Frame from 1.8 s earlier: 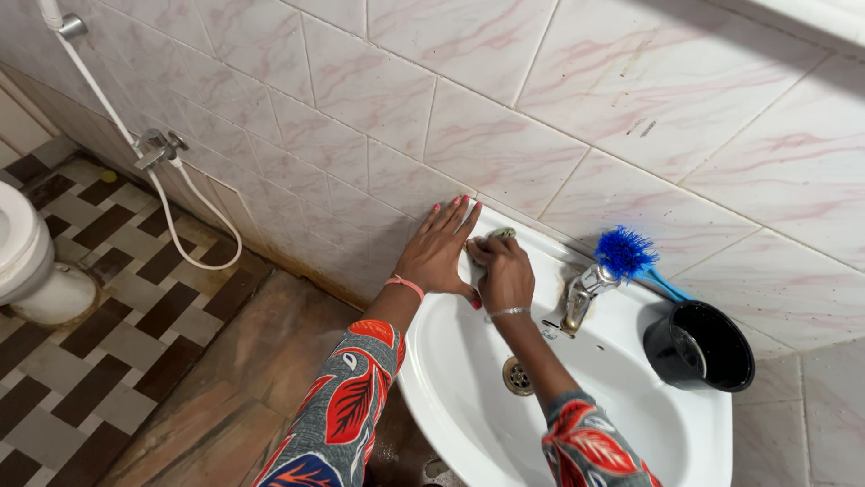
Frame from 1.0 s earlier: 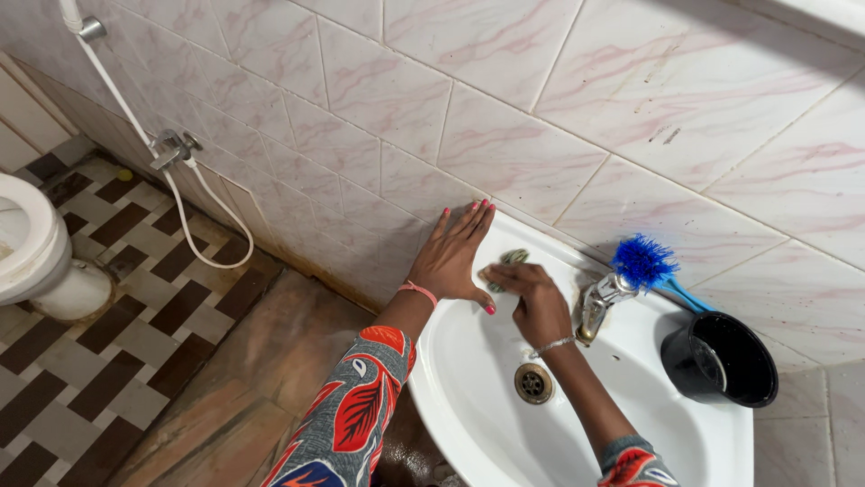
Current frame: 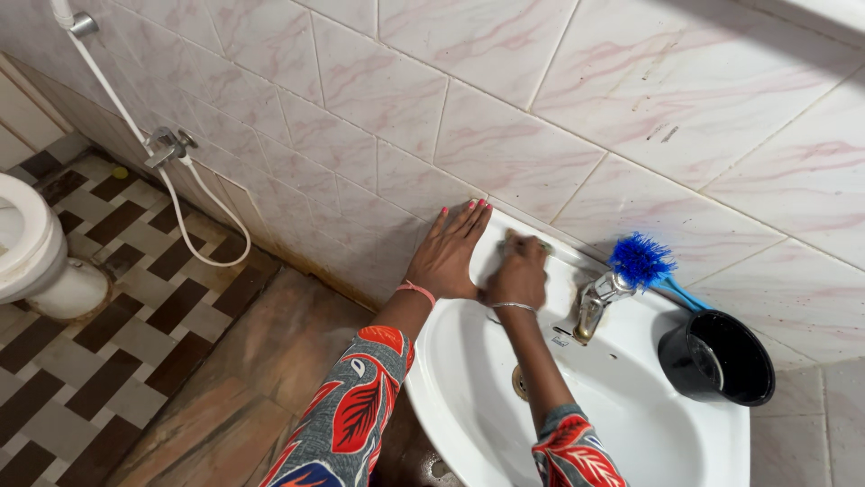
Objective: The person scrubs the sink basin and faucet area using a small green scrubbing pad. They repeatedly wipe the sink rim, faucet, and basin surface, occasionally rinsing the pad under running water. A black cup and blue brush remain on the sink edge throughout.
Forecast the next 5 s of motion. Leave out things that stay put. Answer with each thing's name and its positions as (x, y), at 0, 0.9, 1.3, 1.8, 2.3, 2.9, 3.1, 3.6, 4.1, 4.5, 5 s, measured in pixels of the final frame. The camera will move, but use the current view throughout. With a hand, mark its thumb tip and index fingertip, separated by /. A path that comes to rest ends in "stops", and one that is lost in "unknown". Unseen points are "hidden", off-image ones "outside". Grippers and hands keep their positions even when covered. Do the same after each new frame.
green scrubbing pad: (524, 243) (502, 230) (554, 264) (497, 237) (504, 239) (507, 252) (492, 239) (484, 245) (474, 264) (507, 246) (496, 249)
left hand: (486, 299)/(484, 206) (486, 292)/(485, 203) (495, 308)/(486, 205) (486, 302)/(481, 207) (482, 288)/(483, 202) (489, 304)/(478, 201) (490, 287)/(479, 193) (479, 270)/(486, 192) (481, 286)/(481, 197) (491, 302)/(480, 201) (487, 302)/(480, 208)
right hand: (499, 276)/(503, 235) (481, 254)/(474, 233) (543, 290)/(555, 259) (489, 286)/(491, 241) (485, 274)/(495, 242) (513, 277)/(498, 248) (480, 256)/(469, 235) (476, 259)/(473, 244) (475, 256)/(472, 237) (504, 249)/(503, 233) (491, 255)/(485, 238)

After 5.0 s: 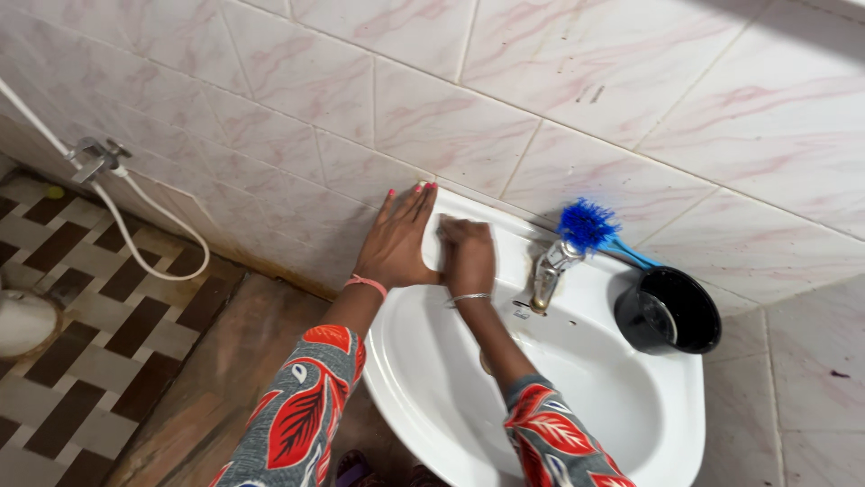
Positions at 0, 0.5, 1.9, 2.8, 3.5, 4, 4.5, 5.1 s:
green scrubbing pad: (447, 229) (469, 223) (475, 233) (581, 331) (545, 338) (500, 367) (444, 344) (461, 362)
left hand: (445, 282)/(428, 188) (444, 282)/(426, 185) (443, 282)/(426, 191) (445, 292)/(475, 241) (435, 308)/(491, 263) (437, 336)/(458, 316) (456, 320)/(472, 296) (451, 334)/(462, 313)
right hand: (444, 235)/(436, 219) (465, 234)/(465, 225) (468, 255)/(463, 221) (581, 360)/(556, 335) (550, 368)/(512, 324) (512, 407)/(497, 381) (446, 334)/(451, 329) (469, 384)/(455, 359)

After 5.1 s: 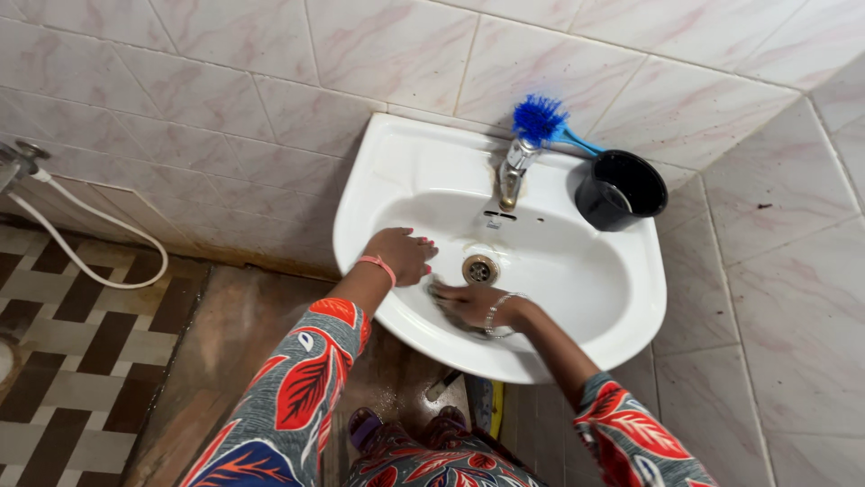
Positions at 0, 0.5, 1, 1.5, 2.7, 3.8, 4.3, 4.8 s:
green scrubbing pad: (441, 292) (458, 325) (358, 271) (349, 254) (443, 180) (656, 217) (662, 209) (537, 151)
black plastic cup: (620, 191) (620, 191) (620, 191) (620, 191) (620, 191) (642, 192) (652, 184) (539, 122)
left hand: (427, 270)/(432, 250) (420, 235)/(449, 213) (388, 200)/(393, 179) (390, 188)/(392, 172) (424, 225)/(410, 154) (597, 229)/(617, 203) (604, 190)/(607, 196) (474, 132)/(492, 121)
right hand: (452, 309)/(435, 291) (458, 321)/(448, 315) (385, 310)/(357, 270) (376, 286)/(346, 249) (439, 213)/(430, 168) (659, 236)/(670, 199) (672, 221)/(671, 198) (556, 164)/(543, 139)

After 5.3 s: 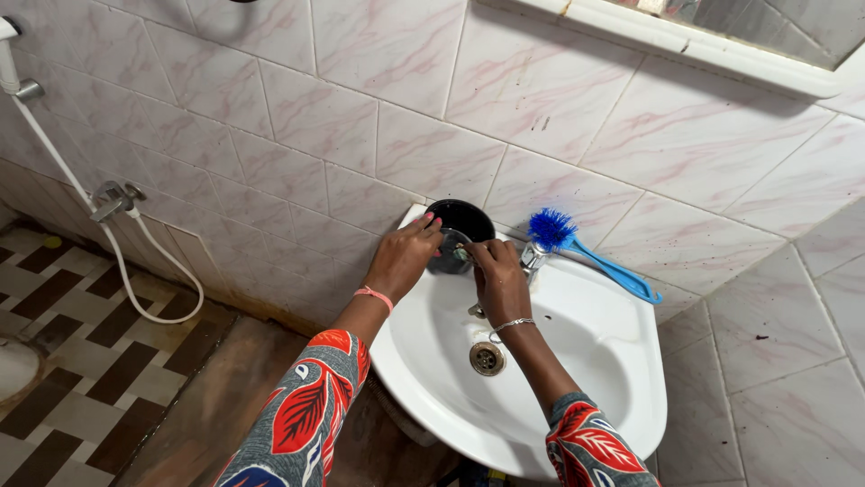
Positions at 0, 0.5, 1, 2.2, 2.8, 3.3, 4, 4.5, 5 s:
green scrubbing pad: (462, 254) (491, 241) (597, 254) (517, 229) (515, 229) (587, 251) (586, 281) (570, 276) (569, 270)
blue brush: (581, 249) (581, 249) (578, 250) (498, 231) (494, 234) (507, 236) (507, 237) (493, 222) (486, 213)
left hand: (433, 247)/(432, 244) (478, 267)/(489, 212) (565, 262)/(578, 223) (476, 234)/(497, 220) (480, 239)/(490, 227) (515, 248)/(530, 234) (526, 250)/(531, 233) (478, 227)/(486, 209) (479, 259)/(454, 169)
right hand: (477, 263)/(467, 245) (499, 251)/(497, 231) (592, 259)/(603, 239) (523, 236)/(529, 222) (517, 241)/(524, 223) (577, 246)/(596, 238) (574, 288)/(588, 272) (564, 260)/(576, 263) (560, 252)/(567, 262)

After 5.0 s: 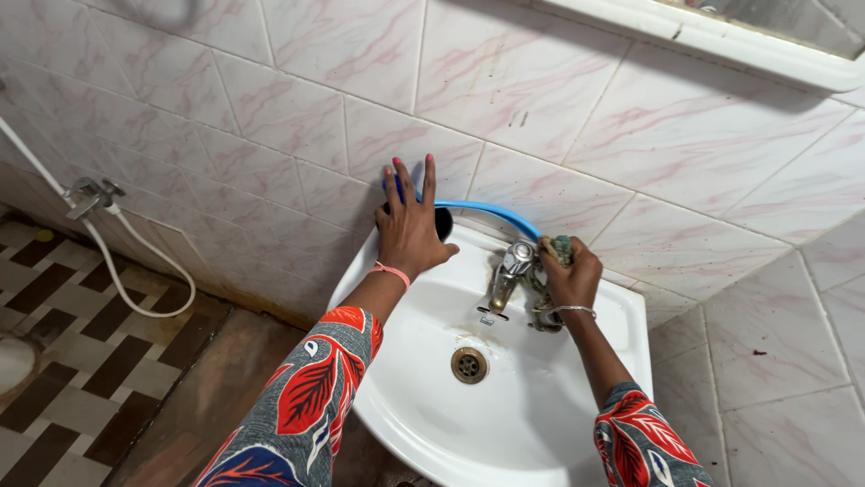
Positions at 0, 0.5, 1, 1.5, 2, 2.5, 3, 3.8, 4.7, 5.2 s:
green scrubbing pad: (553, 265) (553, 263) (547, 265) (538, 273) (572, 271) (592, 316) (603, 307) (579, 314) (609, 328) (577, 298)
black plastic cup: (418, 226) (418, 224) (422, 242) (435, 240) (433, 250) stops
blue brush: (465, 204) (468, 200) (465, 197) (464, 220) stops
left hand: (455, 253)/(426, 157) (455, 245)/(411, 153) (446, 274)/(426, 185) (461, 267)/(441, 196) (501, 254)/(484, 195) (576, 322)/(603, 279) (555, 342)/(572, 281) (549, 339)/(580, 271) (546, 337)/(574, 289) (545, 338)/(576, 276)
right hand: (543, 246)/(551, 256) (550, 239)/(561, 253) (547, 242)/(557, 254) (534, 260)/(541, 255) (560, 257)/(574, 251) (580, 327)/(599, 292) (597, 317)/(611, 302) (568, 325)/(564, 310) (612, 353)/(613, 329) (573, 327)/(567, 303)

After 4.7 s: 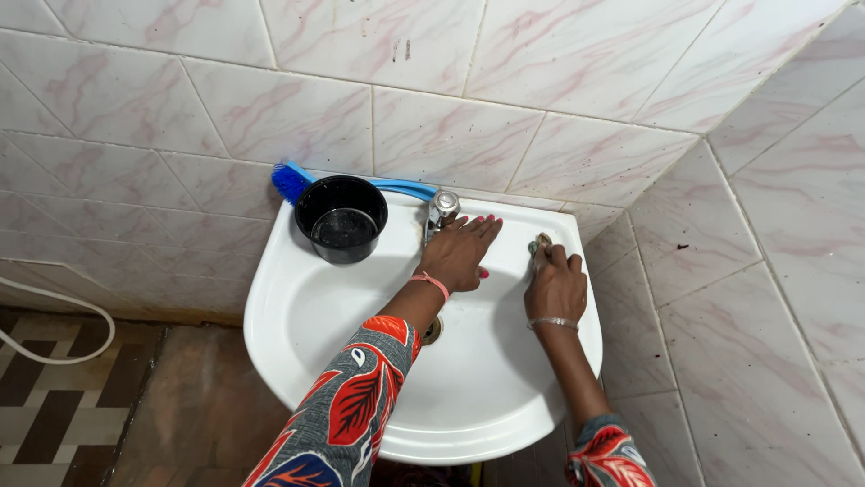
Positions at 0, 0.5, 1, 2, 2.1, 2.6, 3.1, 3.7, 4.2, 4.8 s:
green scrubbing pad: (539, 248) (503, 226) (495, 205) (538, 238) (532, 252) (522, 252) (528, 254) (554, 230) stops
left hand: (481, 275)/(497, 218) (479, 277)/(494, 205) (478, 274)/(488, 199) (478, 267)/(494, 222) (478, 267)/(493, 222) (490, 256)/(496, 222) (505, 242)/(498, 218) (510, 261)/(504, 217) (516, 299)/(512, 214) (515, 299)/(508, 209)
right hand: (547, 271)/(543, 247) (506, 256)/(495, 234) (486, 238)/(484, 223) (535, 249)/(533, 241) (531, 268)/(528, 263) (510, 277)/(511, 253) (529, 293)/(518, 247) (550, 254)/(542, 220) (550, 250)/(550, 223) (560, 252)/(564, 212)

